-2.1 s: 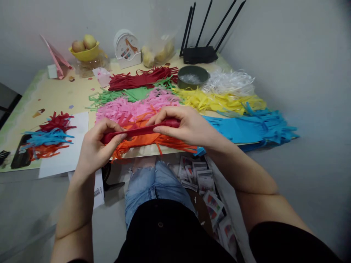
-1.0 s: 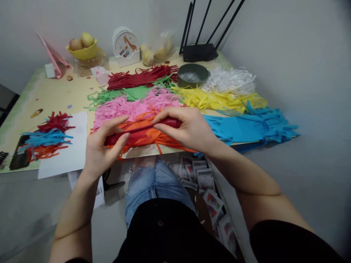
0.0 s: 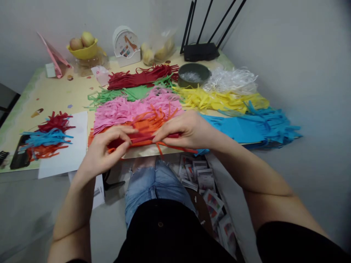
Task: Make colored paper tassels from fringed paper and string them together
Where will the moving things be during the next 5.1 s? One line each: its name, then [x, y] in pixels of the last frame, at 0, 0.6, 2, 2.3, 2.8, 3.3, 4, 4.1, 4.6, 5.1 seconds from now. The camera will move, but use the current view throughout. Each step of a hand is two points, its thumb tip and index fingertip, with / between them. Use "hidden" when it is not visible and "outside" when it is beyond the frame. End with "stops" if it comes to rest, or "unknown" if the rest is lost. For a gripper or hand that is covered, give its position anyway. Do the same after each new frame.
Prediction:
red fringed paper tassel: [141, 138] [146, 137] [156, 130] [154, 131] [143, 127] [135, 140] [135, 142] [134, 142] [134, 146] [132, 153]
left hand: [133, 144]/[133, 146] [137, 140]/[143, 136] [143, 125]/[146, 130] [144, 122]/[144, 128] [135, 121]/[137, 121] [131, 135]/[133, 136] [131, 138]/[133, 136] [129, 138]/[131, 136] [131, 140]/[131, 141] [132, 144]/[129, 144]
right hand: [161, 139]/[153, 144] [146, 139]/[144, 142] [177, 74]/[181, 71] [181, 74]/[184, 70] [143, 118]/[142, 119] [135, 135]/[135, 133] [134, 134]/[134, 135] [133, 137]/[132, 136] [133, 139]/[132, 138] [134, 142]/[130, 145]

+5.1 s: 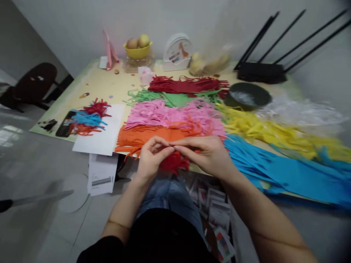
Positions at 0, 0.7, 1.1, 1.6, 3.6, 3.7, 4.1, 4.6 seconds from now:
red fringed paper tassel: [173, 159] [89, 99] [96, 101] stops
pink fringed paper tassel: [173, 117] [173, 117] [173, 117] [173, 116] hidden [90, 68] [166, 112] [188, 119]
left hand: [174, 149]/[165, 147] [90, 92]/[90, 90] [112, 105]/[110, 107] [164, 117]/[168, 117] unknown
right hand: [174, 148]/[168, 149] [186, 140]/[180, 136] [211, 137]/[204, 136] [181, 121]/[179, 119] [181, 94]/[180, 94] [191, 89]/[183, 92] [166, 117]/[169, 102] [200, 120]/[194, 126]

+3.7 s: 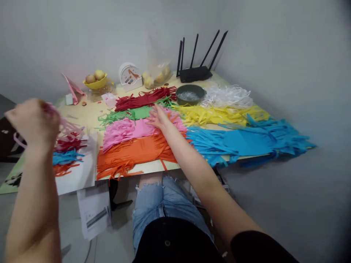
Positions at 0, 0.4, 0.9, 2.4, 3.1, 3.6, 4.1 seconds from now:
pink fringed paper tassel: [54, 117] [126, 133] [143, 133] [146, 146] [143, 144] [144, 145] [143, 147]
left hand: [52, 111]/[51, 107] [121, 131]/[120, 129] [141, 141]/[138, 137] [145, 150]/[135, 155] [129, 149]/[130, 152] [135, 152]/[129, 161] [136, 151]/[129, 151]
right hand: [147, 106]/[144, 109] [124, 137]/[124, 125] [150, 132]/[149, 137] [155, 145]/[153, 141] [163, 143]/[154, 146] [156, 142]/[152, 136] [155, 145]/[151, 144]

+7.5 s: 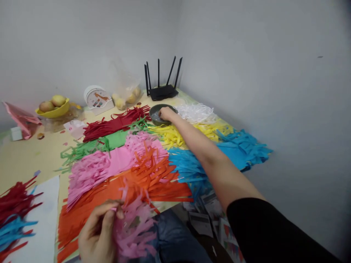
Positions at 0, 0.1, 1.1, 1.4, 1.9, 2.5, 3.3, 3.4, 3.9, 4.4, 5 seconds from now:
pink fringed paper tassel: [132, 226] [131, 217] outside outside outside outside outside outside outside outside outside
left hand: [114, 204]/[113, 205] [114, 199]/[114, 202] [113, 212]/[115, 211] [113, 222]/[114, 225] [111, 226]/[112, 225] [119, 233]/[109, 223] [98, 239]/[100, 228] [92, 241]/[101, 231] [56, 231]/[64, 226] [40, 189]/[44, 185] [115, 163]/[117, 161]
right hand: [154, 116]/[156, 113] [154, 117]/[157, 113] [108, 226]/[118, 205] [107, 236]/[117, 217] [108, 238]/[114, 218] [114, 230]/[113, 228] [98, 231]/[97, 235] [95, 233]/[96, 238] [94, 210]/[92, 203] [129, 168]/[124, 163] [121, 181]/[120, 177]

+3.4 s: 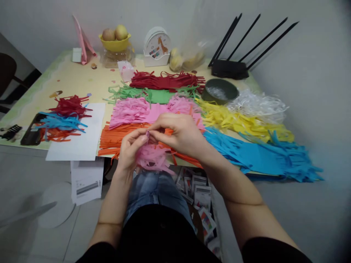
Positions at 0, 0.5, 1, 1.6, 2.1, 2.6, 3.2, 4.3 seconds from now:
pink fringed paper tassel: [152, 153] [126, 141] [63, 100] [75, 96] stops
pink fringed paper tassel: [156, 112] [156, 112] [156, 112] [157, 110] [143, 96] [146, 102] [150, 114] [169, 129]
left hand: [150, 134]/[152, 135] [117, 121]/[117, 125] [94, 99]/[96, 98] [154, 108]/[155, 109] [125, 90]/[125, 88] unknown
right hand: [152, 132]/[150, 136] [154, 118]/[150, 115] [165, 118]/[160, 113] [155, 124]/[153, 123] [149, 113]/[151, 110] [169, 92]/[166, 93] [165, 115]/[158, 113] [204, 135]/[190, 128]

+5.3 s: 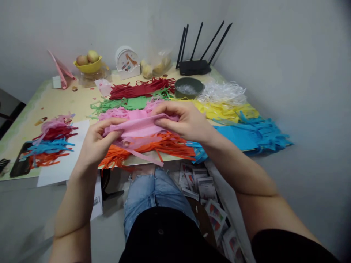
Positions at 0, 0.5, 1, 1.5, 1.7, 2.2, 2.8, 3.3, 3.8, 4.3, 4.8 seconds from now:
pink fringed paper tassel: [140, 127] [141, 130] [144, 127] [143, 127] [142, 128] [141, 126] [141, 131] [142, 131] [141, 134] [143, 138] [145, 134]
left hand: [125, 131]/[127, 127] [129, 134]/[128, 132] [137, 134]/[137, 127] [126, 133]/[128, 131] [122, 140]/[126, 139] [131, 135]/[127, 130] [125, 136]/[128, 135] [133, 137]/[127, 137] [130, 138]/[132, 134] [137, 143]/[139, 142] [135, 137]/[143, 136]
right hand: [157, 122]/[151, 122] [158, 125]/[147, 126] [160, 122]/[147, 122] [162, 122]/[155, 124] [163, 124]/[157, 129] [158, 125]/[152, 120] [158, 130]/[150, 131] [155, 131]/[148, 127] [153, 134]/[147, 134] [156, 138]/[147, 141] [146, 138]/[145, 140]

